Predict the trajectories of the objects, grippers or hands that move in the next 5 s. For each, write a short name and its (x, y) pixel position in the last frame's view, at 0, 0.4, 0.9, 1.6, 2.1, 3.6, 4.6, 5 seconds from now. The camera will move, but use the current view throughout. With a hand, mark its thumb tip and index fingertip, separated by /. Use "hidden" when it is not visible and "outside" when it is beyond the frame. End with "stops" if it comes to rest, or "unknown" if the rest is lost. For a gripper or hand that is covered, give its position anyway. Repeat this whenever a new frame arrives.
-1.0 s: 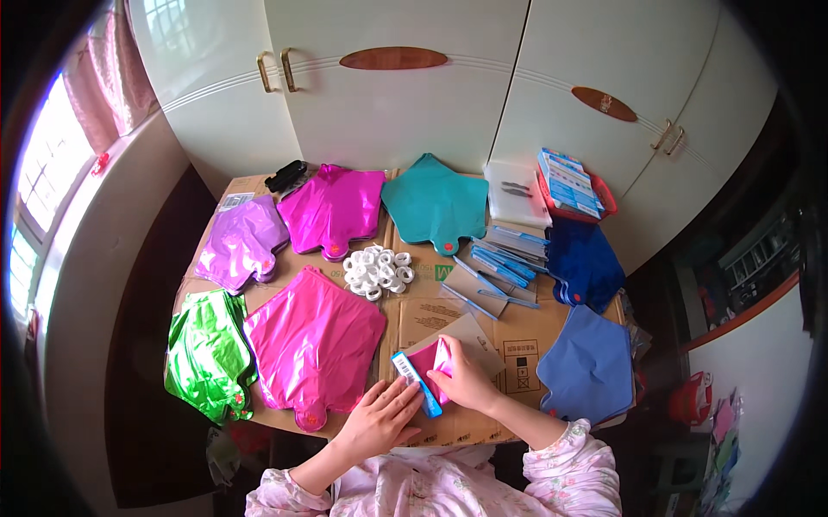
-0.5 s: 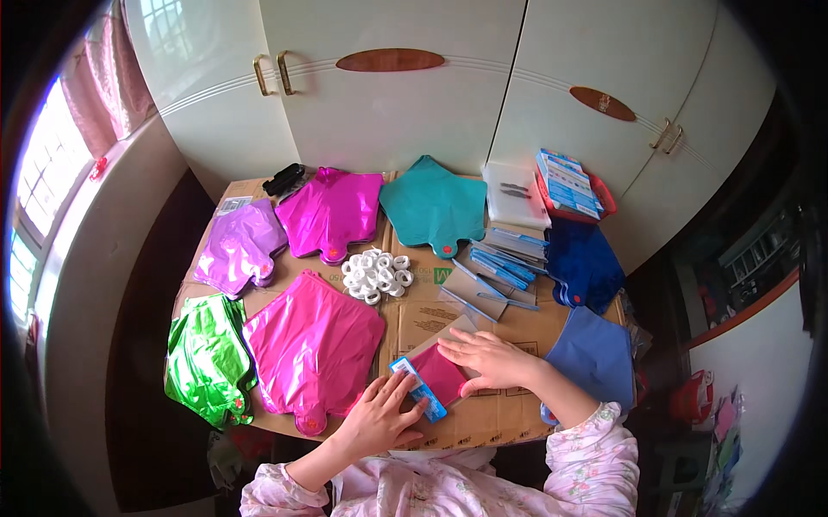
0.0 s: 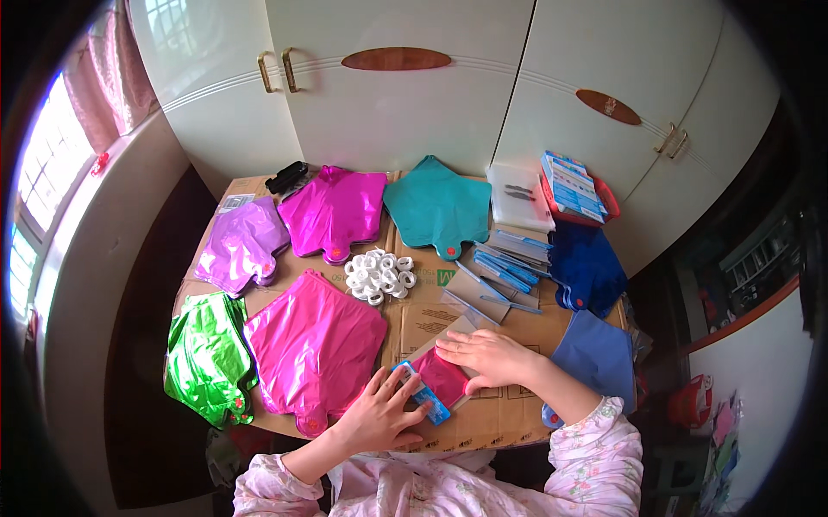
folded pink foil balloon: (440, 376) (446, 384) (445, 389) (445, 382) (444, 382) (440, 382) (437, 400) (443, 383)
small white ribbon roll: hidden hidden hidden (391, 278) (446, 356) hidden (442, 384) hidden
left hand: (421, 439)/(432, 406) (435, 459)/(457, 423) (437, 461)/(459, 422) (461, 453)/(467, 414) (457, 455)/(467, 415) (433, 426)/(453, 405) (432, 424)/(440, 414) (432, 424)/(451, 407)
right hand: (468, 392)/(438, 349) (452, 376)/(430, 353) (427, 393)/(410, 375) (390, 280)/(392, 272) (450, 359)/(451, 355) (445, 377)/(445, 364) (453, 407)/(447, 400) (453, 360)/(448, 356)

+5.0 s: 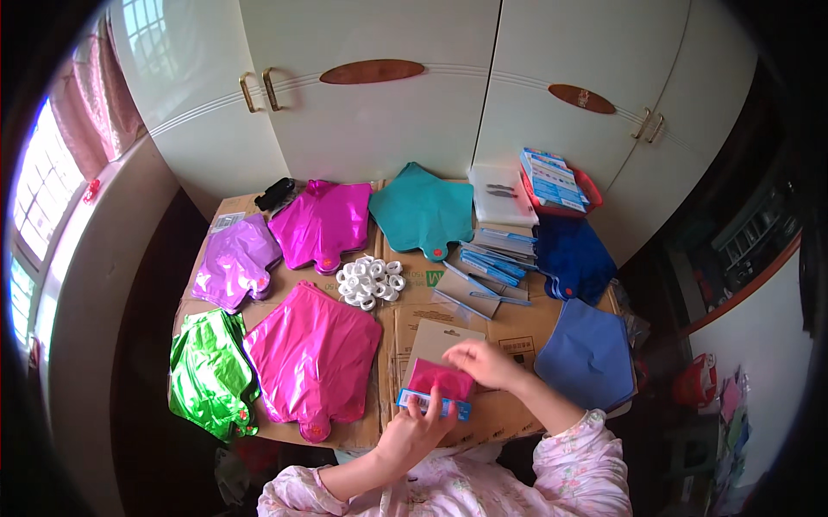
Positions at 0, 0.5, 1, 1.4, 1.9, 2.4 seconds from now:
folded pink foil balloon: (440, 381) (436, 383) (438, 403) (404, 437) (405, 429) (419, 425)
cardboard backing card with blue flap: (441, 366) (441, 365) (442, 388) (411, 422) (410, 414) (421, 412)
clear plastic bag: hidden hidden (439, 333) (441, 342) (431, 344) (430, 355)
left hand: (432, 422)/(449, 404) (435, 419)/(453, 401) (426, 435)/(447, 421) (395, 471)/(421, 456) (394, 462)/(414, 449) (412, 460)/(428, 446)
right hand: (447, 358)/(442, 355) (413, 349)/(398, 327) (430, 341)/(425, 323) (440, 378)/(440, 361) (443, 374)/(443, 365) (443, 378)/(444, 376)

